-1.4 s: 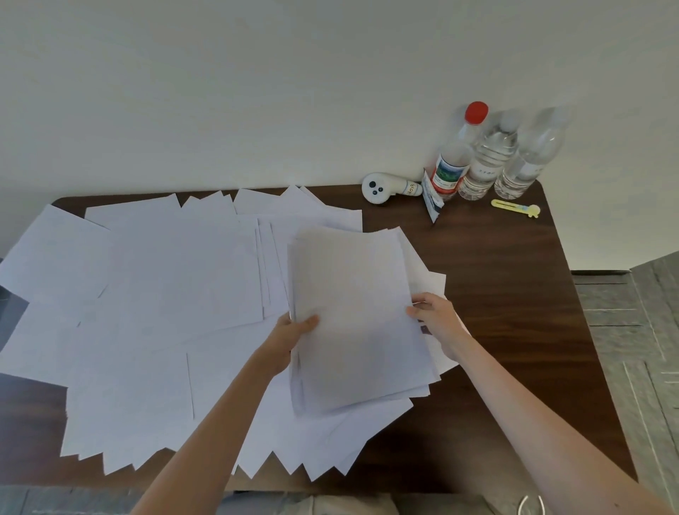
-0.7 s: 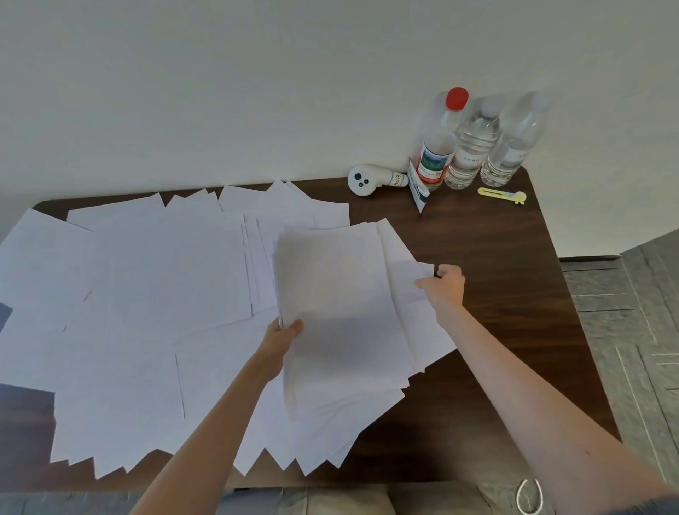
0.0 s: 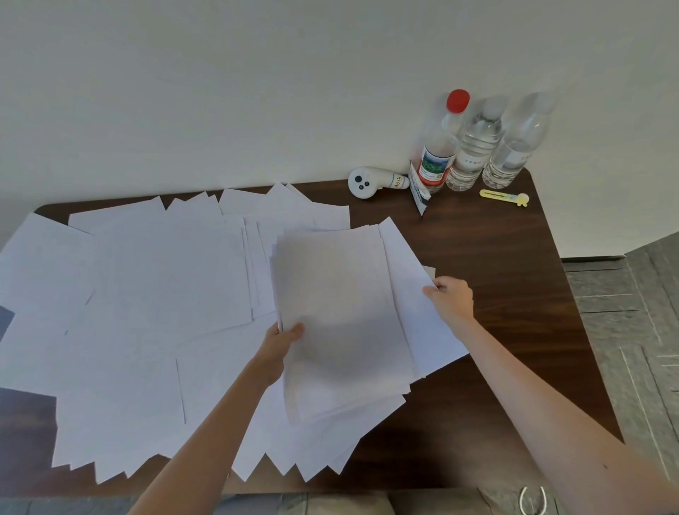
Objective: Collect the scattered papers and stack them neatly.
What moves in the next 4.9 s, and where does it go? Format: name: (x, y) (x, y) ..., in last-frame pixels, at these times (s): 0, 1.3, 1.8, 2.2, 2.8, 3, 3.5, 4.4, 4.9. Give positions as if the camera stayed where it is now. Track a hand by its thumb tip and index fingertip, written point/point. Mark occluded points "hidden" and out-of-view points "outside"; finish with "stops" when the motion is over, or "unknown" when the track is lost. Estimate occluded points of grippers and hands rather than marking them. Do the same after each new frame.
stack of white paper: (339, 319) (378, 277) (384, 283) (362, 307) (361, 313) (362, 314) (341, 288) (156, 302) (159, 303)
white paper sheet: hidden (284, 321) (275, 316) (214, 278) (353, 328) (355, 328) hidden hidden hidden
left hand: (305, 326)/(308, 319) (297, 304)/(276, 272) (271, 273)/(257, 285) (202, 189)/(193, 212) (299, 289)/(303, 292) (304, 284)/(312, 287) (294, 276)/(258, 267) (102, 286)/(130, 287) (100, 281)/(113, 281)
right hand: (427, 291)/(430, 301) (419, 276)/(413, 269) (422, 291)/(416, 282) (397, 309)/(390, 302) (399, 302)/(388, 308) (393, 320)/(389, 311) (385, 296)/(380, 282) (183, 302)/(192, 303) (197, 292)/(197, 282)

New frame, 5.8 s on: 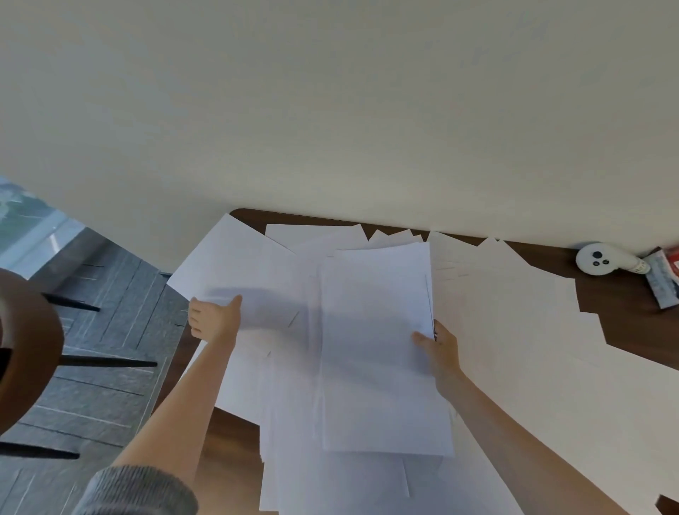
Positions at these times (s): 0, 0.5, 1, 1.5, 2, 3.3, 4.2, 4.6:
stack of white paper: (382, 348) (372, 341) (372, 344) (382, 348) (389, 355) (390, 376) (399, 374) (398, 374)
white paper sheet: (239, 274) (244, 272) (245, 264) (283, 252) (367, 344) hidden hidden hidden
bunch of loose white sheets: hidden hidden hidden hidden (289, 338) (295, 378) (294, 355) (299, 354)
left hand: (239, 297)/(194, 302) (227, 288)/(203, 279) (209, 259)/(207, 237) (212, 237)/(216, 203) (314, 313)/(327, 291) (286, 354)/(272, 365) (259, 330)/(280, 335) (275, 345)/(269, 341)
right hand: (414, 338)/(412, 326) (405, 331)/(406, 316) (408, 332)/(407, 321) (415, 338)/(411, 328) (427, 332)/(418, 333) (425, 365)/(424, 346) (438, 366)/(438, 350) (439, 366)/(438, 351)

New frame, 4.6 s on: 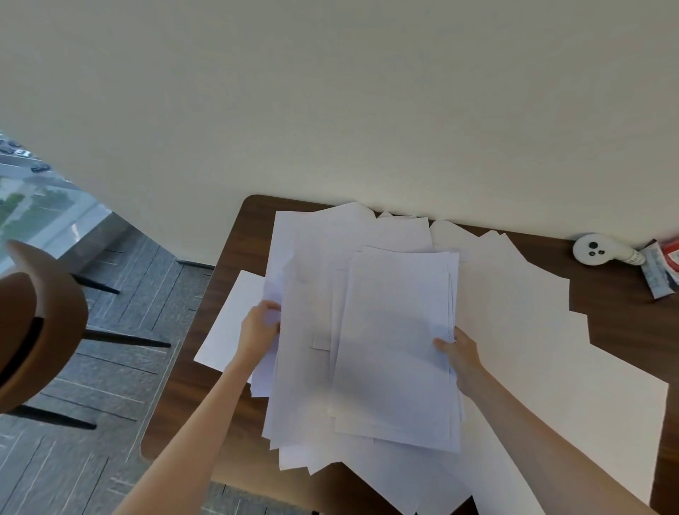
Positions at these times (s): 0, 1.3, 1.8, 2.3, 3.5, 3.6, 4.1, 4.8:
stack of white paper: (397, 346) (403, 358) (426, 388) stops
bunch of loose white sheets: (306, 324) (305, 276) (318, 239) (347, 229) (368, 249) (364, 237) (371, 256) (362, 260)
left hand: (284, 316)/(279, 313) (243, 286)/(244, 305) (211, 265)/(228, 271) (247, 241)/(248, 260) (286, 249)/(278, 261) (286, 245)/(285, 255) (315, 268)/(316, 272) (268, 229)/(275, 244)
right hand: (436, 342)/(437, 330) (436, 349)/(438, 340) (419, 312)/(458, 277) (426, 211)/(459, 209) (460, 203)/(478, 201) (464, 207)/(466, 213) (426, 225)/(423, 222) (457, 257)/(453, 254)

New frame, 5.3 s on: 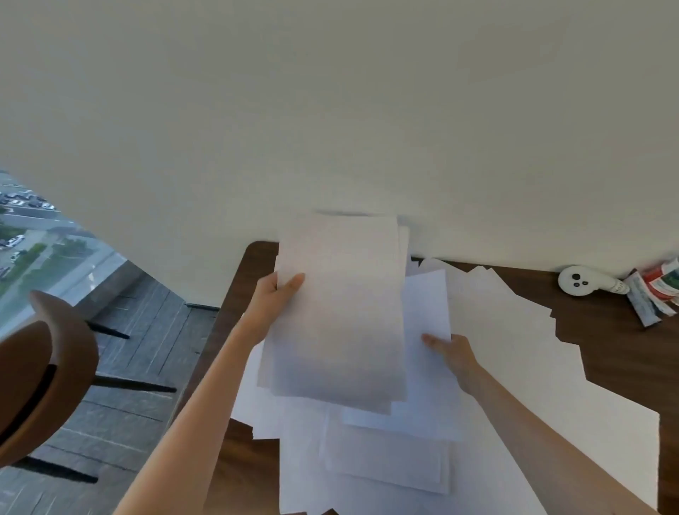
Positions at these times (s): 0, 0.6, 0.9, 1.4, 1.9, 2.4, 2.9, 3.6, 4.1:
stack of white paper: (388, 451) (388, 451) (388, 451) (384, 378) (385, 389) (395, 371) (412, 358) (419, 363) (412, 385)
bunch of loose white sheets: (350, 319) (389, 366) (394, 367) (385, 386) hidden hidden hidden hidden hidden
white paper sheet: hidden hidden hidden hidden hidden (326, 334) (337, 337) (319, 275) (378, 300)
left hand: (302, 276)/(305, 281) (351, 325)/(343, 323) (358, 332)/(348, 325) (348, 356)/(344, 359) (348, 363)/(330, 355) (339, 354)/(335, 356) (332, 342)/(317, 344) (284, 298)/(290, 296) (348, 343)/(349, 340)
right hand: (423, 338)/(425, 343) (438, 353)/(445, 356) (436, 374)/(427, 359) (424, 382)/(427, 375) (428, 382)/(449, 386) (432, 375)/(429, 363) (456, 373)/(459, 358) (460, 375)/(466, 362) (453, 363)/(459, 363)

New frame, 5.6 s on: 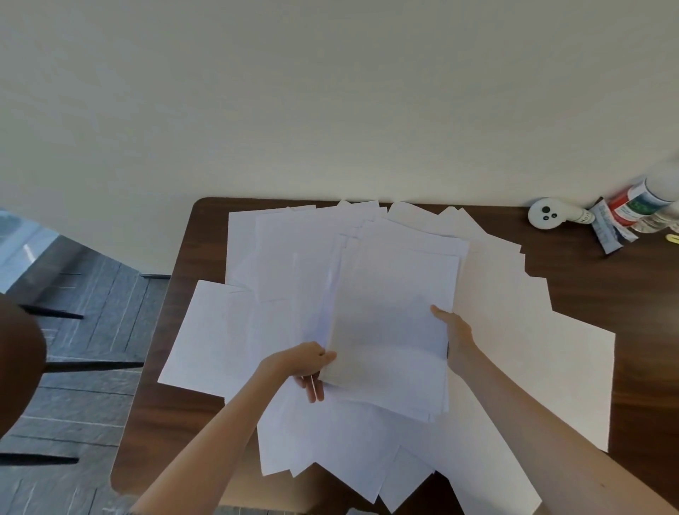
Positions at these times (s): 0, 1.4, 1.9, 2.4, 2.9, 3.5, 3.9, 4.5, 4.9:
stack of white paper: (393, 324) (423, 340) (488, 368) (497, 359) (495, 354) (512, 340) (553, 353) (629, 353) (658, 356)
white paper sheet: (571, 372) (571, 372) (571, 372) (571, 378) (571, 364) (574, 338) (598, 356) hidden hidden
left hand: (331, 353)/(322, 376) (397, 333)/(401, 334) (455, 367)/(451, 362) (471, 370)/(465, 363) (470, 368)/(466, 361) (489, 348)/(481, 340) (528, 358)/(515, 351) (544, 351)/(528, 360) (608, 362)/(581, 380)
right hand: (424, 308)/(427, 312) (448, 338)/(441, 333) (520, 356)/(518, 345) (558, 348)/(574, 312) (580, 321)/(581, 327) (619, 358)/(631, 365) (616, 336)/(608, 352) outside/(664, 341) outside

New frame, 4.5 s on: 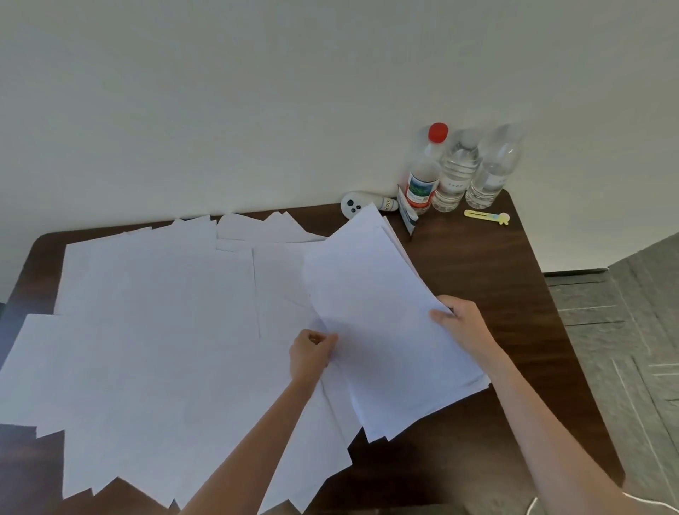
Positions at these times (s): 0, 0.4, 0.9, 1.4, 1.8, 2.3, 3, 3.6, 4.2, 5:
stack of white paper: (393, 324) (409, 323) (387, 317) (267, 332) (196, 324) (170, 331) (168, 327) (180, 322) (209, 324) (237, 315)
white paper sheet: hidden hidden hidden hidden hidden (230, 297) (227, 291) (253, 304) (271, 323) hidden
left hand: (334, 334)/(326, 344) (369, 335)/(365, 355) (353, 314)/(364, 314) (236, 329)/(249, 326) (167, 330)/(173, 326) (138, 335)/(145, 327) (134, 332)/(142, 323) (149, 323)/(159, 314) (181, 307)/(190, 307) (172, 308)/(167, 279)
right hand: (430, 309)/(419, 309) (461, 320)/(450, 317) (436, 331)/(428, 319) (312, 333)/(305, 322) (241, 336)/(242, 328) (243, 316)/(255, 308) (253, 316)/(249, 319) (263, 302)/(267, 300) (276, 285)/(275, 299) (264, 315)/(264, 306)

